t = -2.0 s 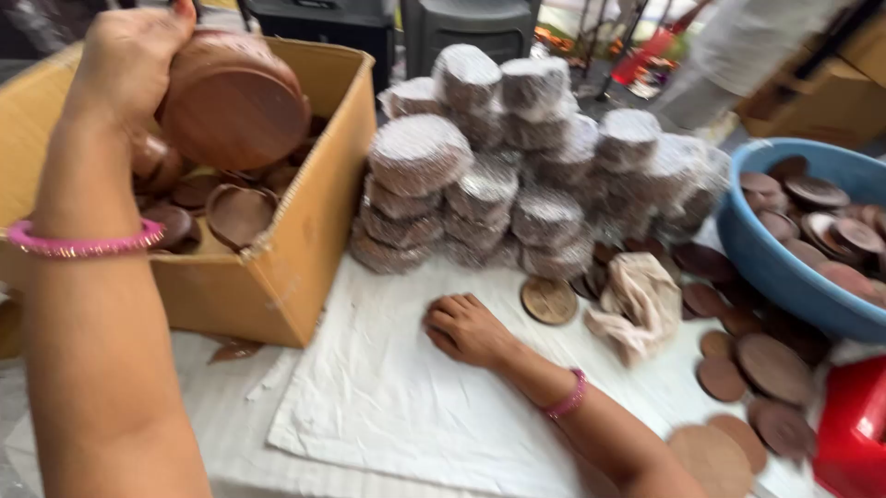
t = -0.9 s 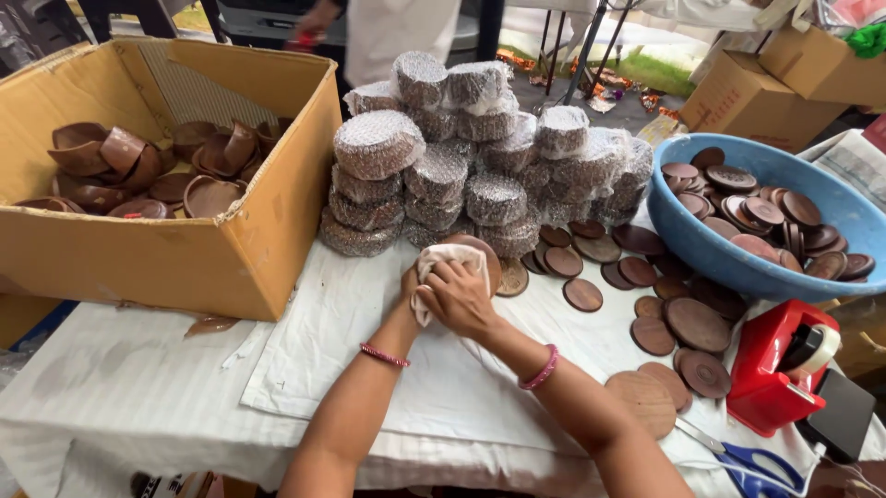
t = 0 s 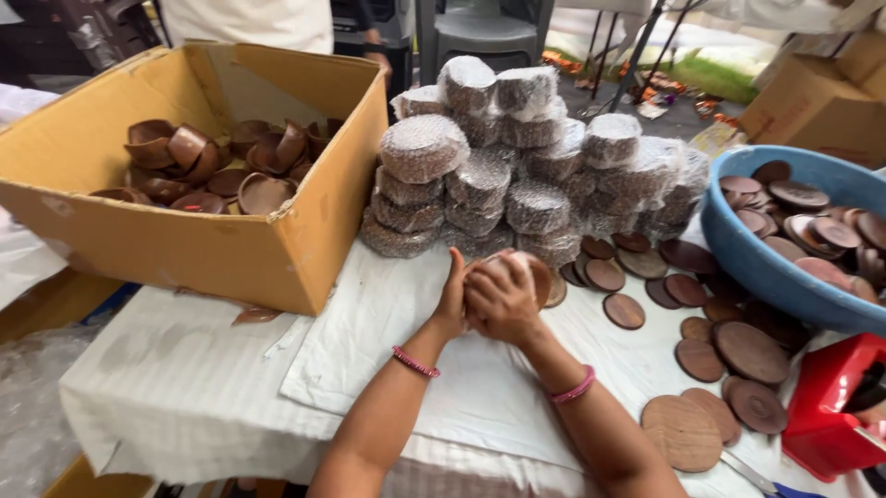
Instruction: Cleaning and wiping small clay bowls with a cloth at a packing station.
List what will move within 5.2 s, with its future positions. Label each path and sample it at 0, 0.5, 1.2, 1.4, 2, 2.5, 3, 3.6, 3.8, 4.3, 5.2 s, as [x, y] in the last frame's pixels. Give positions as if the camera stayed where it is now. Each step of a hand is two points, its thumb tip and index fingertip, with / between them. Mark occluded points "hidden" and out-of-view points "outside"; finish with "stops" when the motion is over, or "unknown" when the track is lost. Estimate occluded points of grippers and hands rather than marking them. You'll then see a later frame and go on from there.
brown bowl with notched rim: [509, 286] [501, 300] [500, 281] [511, 289] [507, 280] [508, 289] [519, 285] [493, 286] [486, 283] [494, 284] [509, 282]
off-white wiping cloth: [507, 271] [494, 280] [486, 286] [521, 262] [506, 275] [525, 278] [516, 279] [508, 297] [516, 279] [508, 275] [502, 312]
left hand: [449, 248]/[499, 255] [459, 257]/[502, 264] [450, 250]/[497, 252] [463, 254]/[509, 258] [459, 253]/[503, 254] [484, 258]/[508, 261] [481, 260]/[515, 264] [466, 251]/[478, 254] [474, 266]/[464, 254] [477, 255]/[486, 246] [491, 271]/[491, 248]
right hand: [466, 304]/[468, 289] [495, 262]/[499, 253] [468, 294]/[465, 268] [476, 290]/[481, 268] [502, 275]/[513, 242] [528, 269]/[534, 244] [511, 277]/[515, 250] [508, 285]/[520, 289] [523, 265]/[520, 256] [489, 305]/[476, 293] [492, 288]/[495, 294]

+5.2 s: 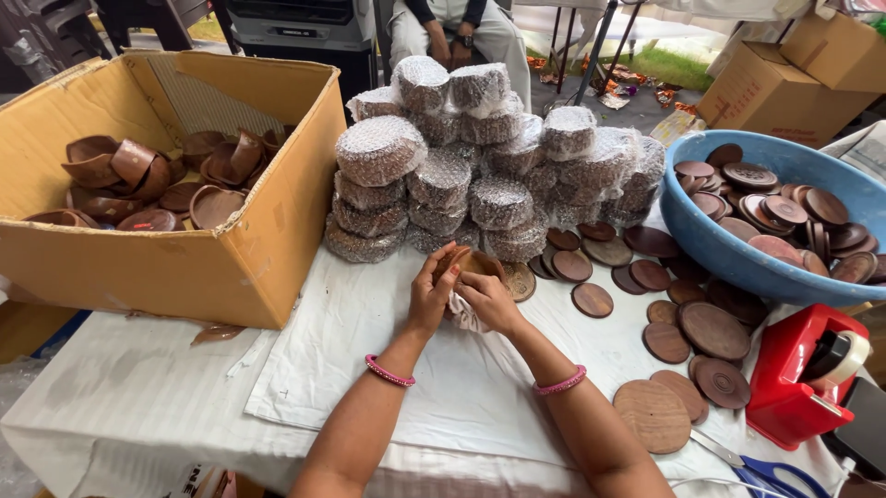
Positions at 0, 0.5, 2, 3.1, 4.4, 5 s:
brown bowl with notched rim: [473, 278] [484, 283] [463, 270] [474, 285] [481, 294] [480, 287]
off-white wiping cloth: [465, 308] [468, 270] [512, 274] [501, 271] [501, 279] [499, 308]
left hand: [455, 268]/[455, 246] [457, 269]/[459, 249] [466, 279]/[435, 237] [482, 296]/[461, 248] [481, 315]/[479, 265] [484, 307]/[470, 256]
right hand: [458, 285]/[462, 291] [463, 303]/[457, 289] [535, 256]/[525, 260] [500, 273]/[501, 250] [503, 275]/[497, 251] [503, 286]/[507, 251]

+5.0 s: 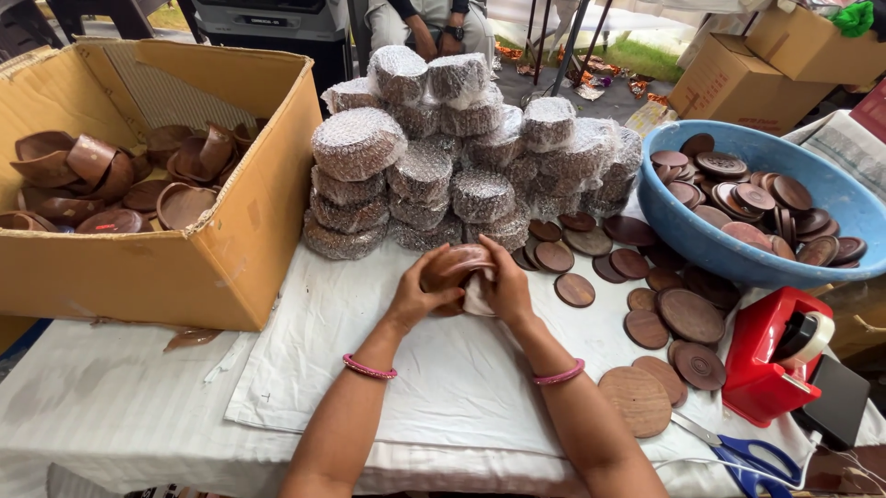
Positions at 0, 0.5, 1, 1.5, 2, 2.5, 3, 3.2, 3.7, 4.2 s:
brown bowl with notched rim: [458, 274] [453, 285] [458, 270] [454, 281] [444, 264] [450, 264] [461, 280] [464, 279] [463, 290] [464, 278]
off-white wiping cloth: [478, 295] [477, 256] [472, 304] [504, 289] [495, 281] [486, 273] [480, 268] [486, 262] [476, 275] [489, 261]
left hand: [462, 294]/[447, 243] [450, 282]/[455, 264] [446, 280]/[446, 260] [462, 295]/[453, 251] [444, 271]/[423, 235] [446, 270]/[426, 246] [461, 294]/[456, 256] [465, 291]/[455, 256] [464, 300]/[461, 267] [469, 292]/[460, 259]
right hand: [481, 273]/[484, 238] [454, 286]/[439, 275] [466, 276]/[467, 262] [473, 281]/[466, 251] [487, 273]/[489, 253] [485, 273]/[493, 254] [480, 270]/[488, 242] [480, 269]/[489, 245] [466, 287]/[470, 261] [483, 263]/[483, 250]

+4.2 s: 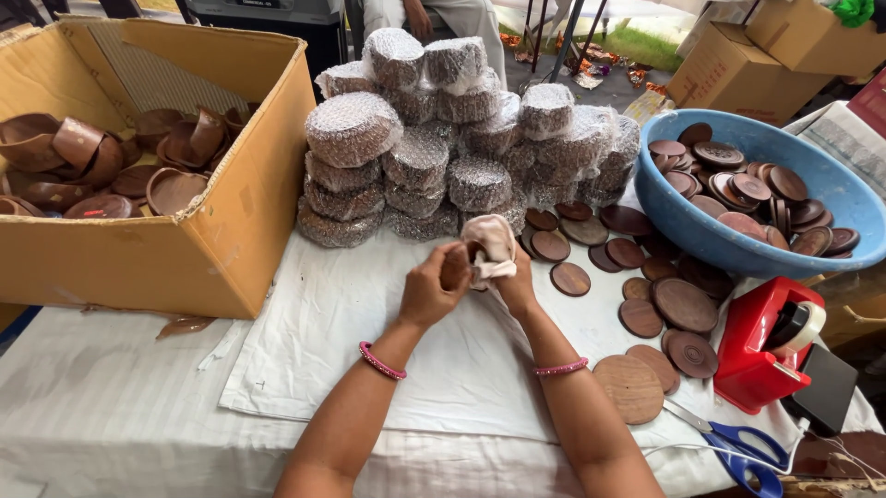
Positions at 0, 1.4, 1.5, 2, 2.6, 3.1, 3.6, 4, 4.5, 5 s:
brown bowl with notched rim: [464, 264] [462, 260] [462, 259] [478, 260] [460, 251] [452, 251] [448, 261] [452, 259] [450, 246] [447, 249]
off-white wiping cloth: [489, 248] [458, 269] [452, 256] [480, 262] [463, 252] [438, 257] [441, 249] [440, 259] [455, 244] [470, 238]
left hand: [469, 279]/[460, 246] [445, 256]/[434, 229] [449, 257]/[435, 232] [474, 278]/[454, 232] [447, 254]/[432, 223] [419, 240]/[415, 229] [424, 238]/[428, 237] [425, 239]/[432, 230] [437, 250]/[423, 223] [448, 256]/[429, 218]
right hand: [483, 250]/[482, 237] [449, 300]/[441, 272] [447, 300]/[445, 258] [462, 275]/[470, 245] [447, 279]/[460, 246] [435, 290]/[436, 280] [437, 276]/[433, 249] [438, 294]/[430, 274] [441, 265]/[456, 235] [464, 255]/[474, 234]

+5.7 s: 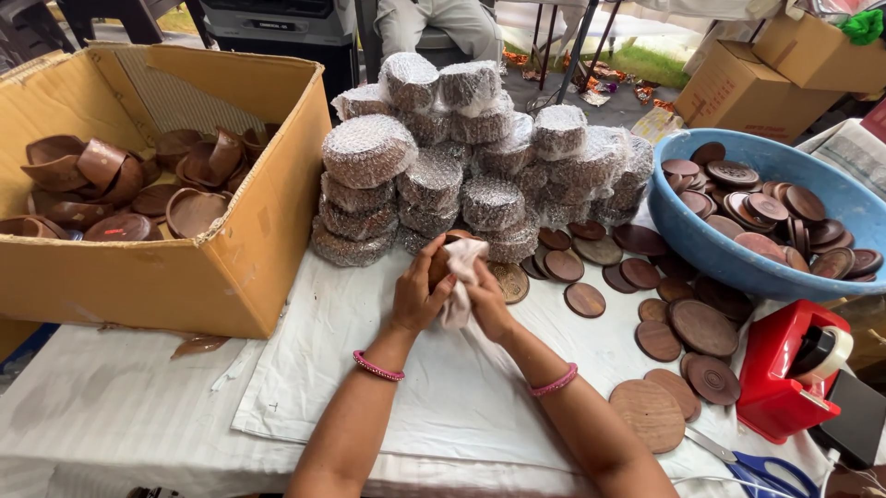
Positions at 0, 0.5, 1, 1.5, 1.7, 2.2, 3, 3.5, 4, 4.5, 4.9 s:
off-white wiping cloth: [461, 278] [455, 284] [455, 268] [463, 271] [455, 289] [440, 284] [458, 307] [450, 287] [464, 267] [470, 263] [472, 301]
left hand: [450, 274]/[437, 235] [441, 265]/[433, 241] [434, 260]/[430, 243] [452, 270]/[431, 243] [449, 272]/[431, 236] [425, 255]/[436, 247] [456, 286]/[440, 253] [439, 265]/[434, 238] [459, 290]/[442, 240] [454, 284]/[439, 241] [472, 299]/[447, 237]
right hand: [459, 282]/[456, 251] [452, 301]/[454, 293] [446, 297]/[448, 274] [452, 289]/[460, 269] [451, 291]/[443, 293] [437, 303]/[429, 296] [455, 287]/[448, 281] [446, 305]/[434, 300] [456, 282]/[461, 265] [454, 288]/[466, 265] [462, 299]/[459, 289]

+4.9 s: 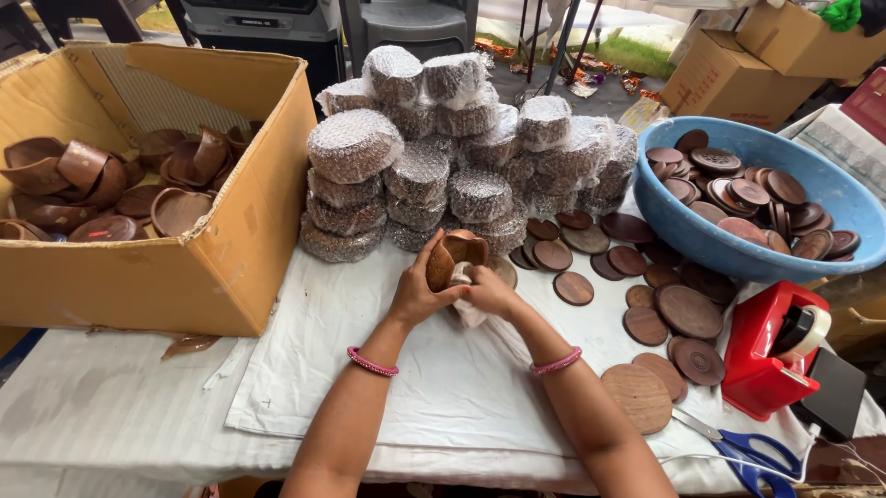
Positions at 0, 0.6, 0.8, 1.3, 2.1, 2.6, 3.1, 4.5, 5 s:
off-white wiping cloth: [467, 293] [483, 257] [485, 244] [486, 259] [478, 245] [474, 267] [454, 252] [444, 265] [453, 275]
left hand: [466, 290]/[440, 229] [454, 284]/[440, 230] [454, 292]/[451, 237] [454, 289]/[446, 235] [450, 287]/[447, 234] [443, 271]/[426, 229] [448, 262]/[434, 235] [429, 262]/[423, 233] [420, 252]/[422, 236]
right hand: [457, 291]/[454, 282] [472, 262]/[476, 244] [476, 265]/[486, 248] [478, 268]/[484, 254] [471, 266]/[481, 247] [476, 258]/[484, 249] [445, 280]/[447, 247] [425, 302]/[431, 262] [440, 288]/[448, 287]

